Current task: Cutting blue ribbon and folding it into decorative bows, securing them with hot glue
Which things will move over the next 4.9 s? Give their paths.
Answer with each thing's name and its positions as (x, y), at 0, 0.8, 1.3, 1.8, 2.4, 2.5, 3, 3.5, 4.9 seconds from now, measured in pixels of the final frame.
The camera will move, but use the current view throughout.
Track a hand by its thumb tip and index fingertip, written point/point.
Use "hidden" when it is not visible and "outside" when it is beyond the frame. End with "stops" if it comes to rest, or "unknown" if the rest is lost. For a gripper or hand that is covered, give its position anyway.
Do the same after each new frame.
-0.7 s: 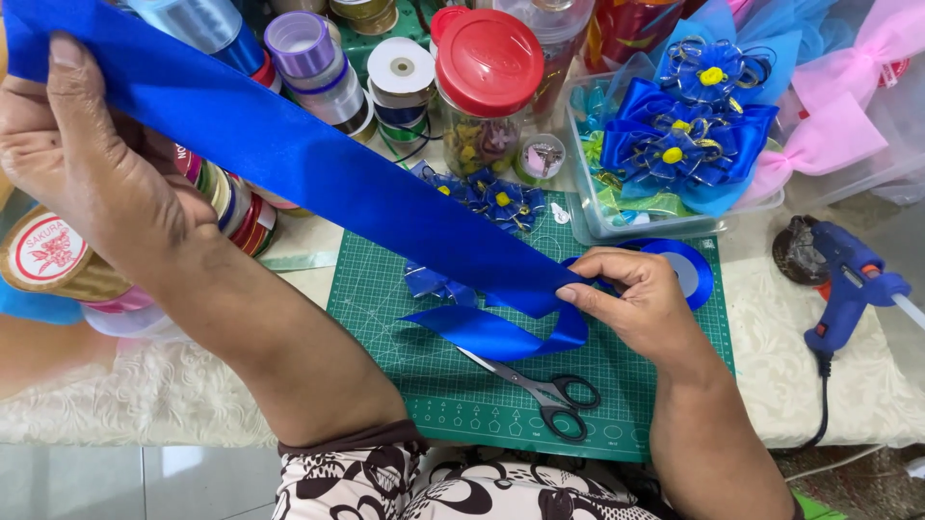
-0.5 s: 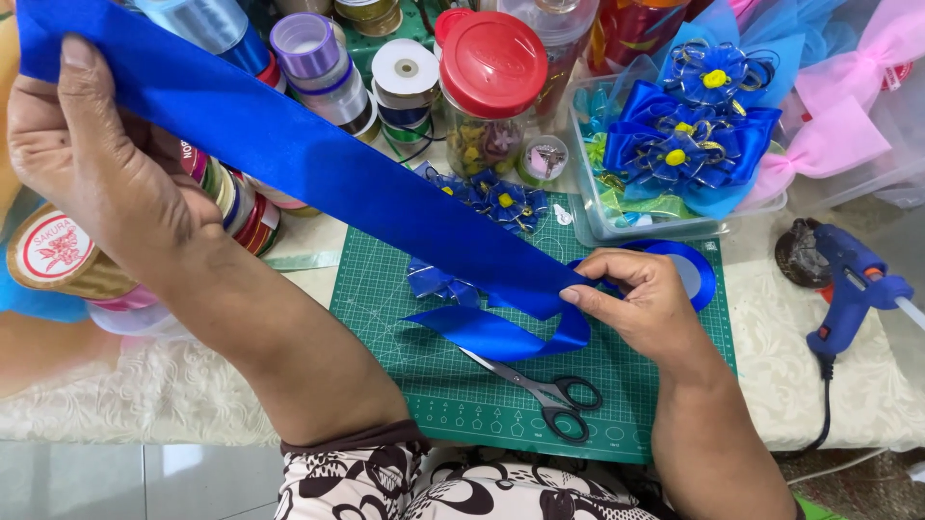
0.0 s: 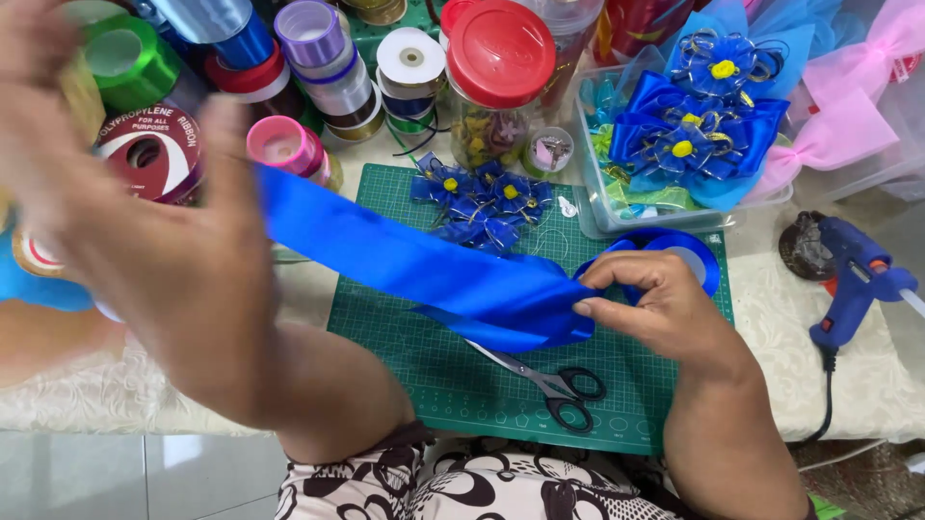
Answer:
long blue satin ribbon: (419, 263) (421, 339) (406, 329) (463, 338) (444, 323) (450, 322) (454, 327) (461, 338) (456, 340)
black-handled scissors: (543, 381) (551, 388) (556, 392) (593, 403) (569, 396) (555, 394) (577, 370) (560, 379) (554, 378)
left hand: (247, 124)/(160, 130) (540, 394)/(533, 388) (511, 373)/(489, 385) (502, 313)/(495, 324) (498, 272)/(490, 282) (503, 273)/(498, 283) (502, 283)/(493, 293) (510, 294)/(480, 300) (505, 297)/(471, 302)
right hand: (574, 307)/(579, 305) (544, 391)/(547, 382) (574, 426)/(581, 404) (634, 430)/(636, 407) (612, 428)/(562, 447) (595, 433)/(551, 443) (604, 405)/(568, 421) (580, 397)/(558, 426) (555, 421)/(557, 425)

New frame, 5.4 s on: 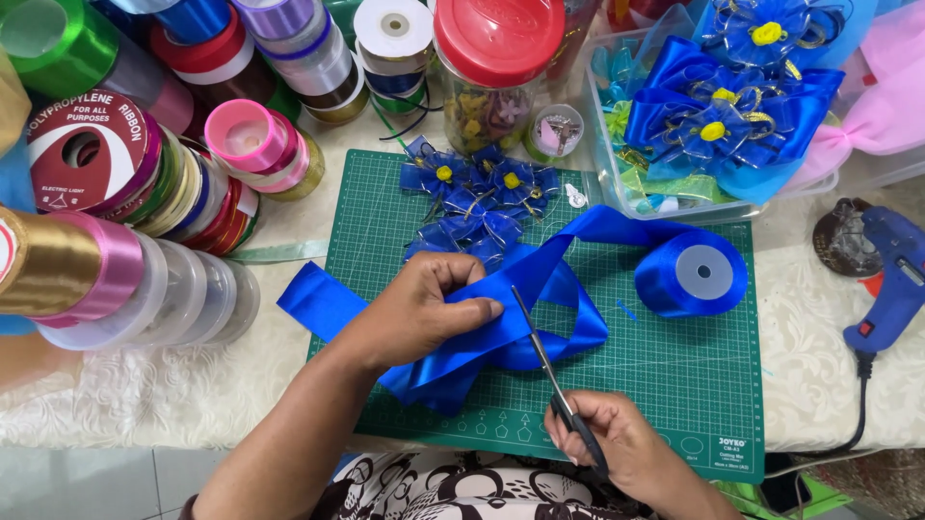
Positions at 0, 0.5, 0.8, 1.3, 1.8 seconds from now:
long blue satin ribbon: (448, 358) (451, 370) (454, 377) (449, 377) (202, 189)
left hand: (503, 305)/(463, 313) (511, 320)/(482, 327) (514, 329)/(486, 336) (507, 330)/(472, 334) (214, 186)/(159, 199)
right hand: (560, 439)/(557, 446) (570, 438)/(566, 449) (575, 440)/(563, 450) (555, 440)/(552, 447) (613, 435)/(615, 395)

